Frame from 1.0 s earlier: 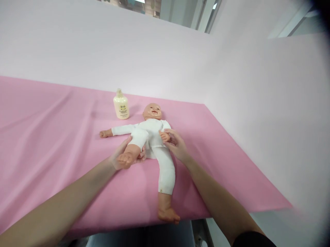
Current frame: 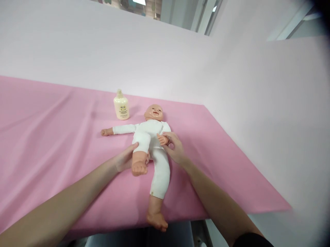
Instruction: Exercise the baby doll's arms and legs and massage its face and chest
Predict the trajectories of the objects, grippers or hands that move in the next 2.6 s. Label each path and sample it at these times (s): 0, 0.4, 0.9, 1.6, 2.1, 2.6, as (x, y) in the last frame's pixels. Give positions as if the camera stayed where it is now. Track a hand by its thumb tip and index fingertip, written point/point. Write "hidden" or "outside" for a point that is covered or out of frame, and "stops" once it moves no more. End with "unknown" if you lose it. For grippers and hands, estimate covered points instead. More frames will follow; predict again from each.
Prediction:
left hand: (138, 143)/(147, 157) (130, 184)/(149, 188) unknown
right hand: (162, 144)/(162, 136) (184, 129)/(185, 124) (162, 144)/(163, 134) (185, 129)/(184, 126) (159, 147)/(156, 138) (174, 132)/(175, 125)

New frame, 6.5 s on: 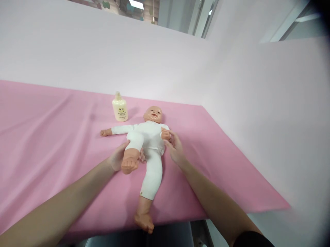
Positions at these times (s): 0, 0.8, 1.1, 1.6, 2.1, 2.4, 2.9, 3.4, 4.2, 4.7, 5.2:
right hand: (164, 140)/(165, 132) (173, 133)/(172, 128) (169, 135)/(169, 129) (160, 144)/(159, 136) (166, 137)/(167, 130) (165, 138)/(167, 131) (161, 143)/(162, 135) (162, 142)/(163, 134) (159, 144)/(160, 136) stops

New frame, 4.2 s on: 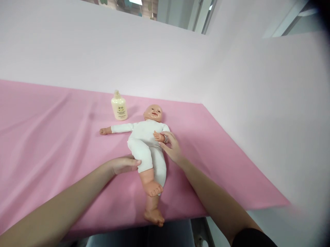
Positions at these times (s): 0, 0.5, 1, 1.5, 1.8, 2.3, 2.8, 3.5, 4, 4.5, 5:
left hand: (141, 162)/(154, 163) (142, 163)/(155, 163) (142, 163)/(155, 163) (142, 163)/(155, 163) (142, 162)/(155, 162) (142, 163)/(155, 163) (142, 163)/(155, 163) (142, 163)/(155, 163) (142, 163)/(155, 163) (141, 162)/(153, 164) (132, 149)/(144, 159)
right hand: (159, 142)/(160, 134) (160, 142)/(160, 134) (160, 142)/(160, 134) (159, 142)/(160, 134) (159, 142)/(160, 134) (159, 142)/(160, 134) (160, 142)/(160, 134) (159, 142)/(160, 134) (160, 142)/(160, 134) (160, 142)/(160, 134) (180, 129)/(179, 123)

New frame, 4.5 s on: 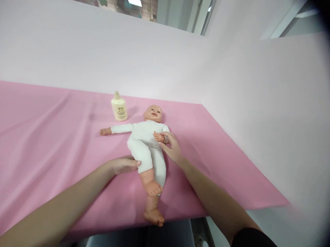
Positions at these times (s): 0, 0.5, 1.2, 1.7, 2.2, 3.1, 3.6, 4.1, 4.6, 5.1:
left hand: (141, 163)/(153, 164) (132, 149)/(144, 159) (136, 143)/(146, 155) (133, 158)/(148, 167) (132, 162)/(149, 166) (135, 170)/(151, 169) unknown
right hand: (159, 143)/(160, 135) (180, 130)/(179, 124) (162, 141)/(163, 132) (170, 134)/(170, 125) (180, 129)/(182, 123) (178, 130)/(178, 123) (161, 142)/(161, 134) (166, 136)/(166, 130) (166, 136)/(166, 130) (162, 139)/(163, 133)

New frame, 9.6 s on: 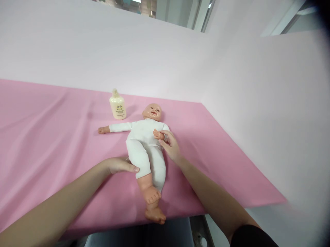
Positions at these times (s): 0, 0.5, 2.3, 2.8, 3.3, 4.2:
left hand: (137, 172)/(150, 159) (137, 172)/(151, 159) (143, 159)/(151, 161) (132, 185)/(135, 172) (138, 179)/(140, 161) (170, 125)/(168, 114)
right hand: (159, 140)/(160, 133) (160, 140)/(160, 133) (163, 138)/(164, 134) (179, 127)/(177, 128) (194, 124)/(189, 125) (191, 122)/(186, 125)

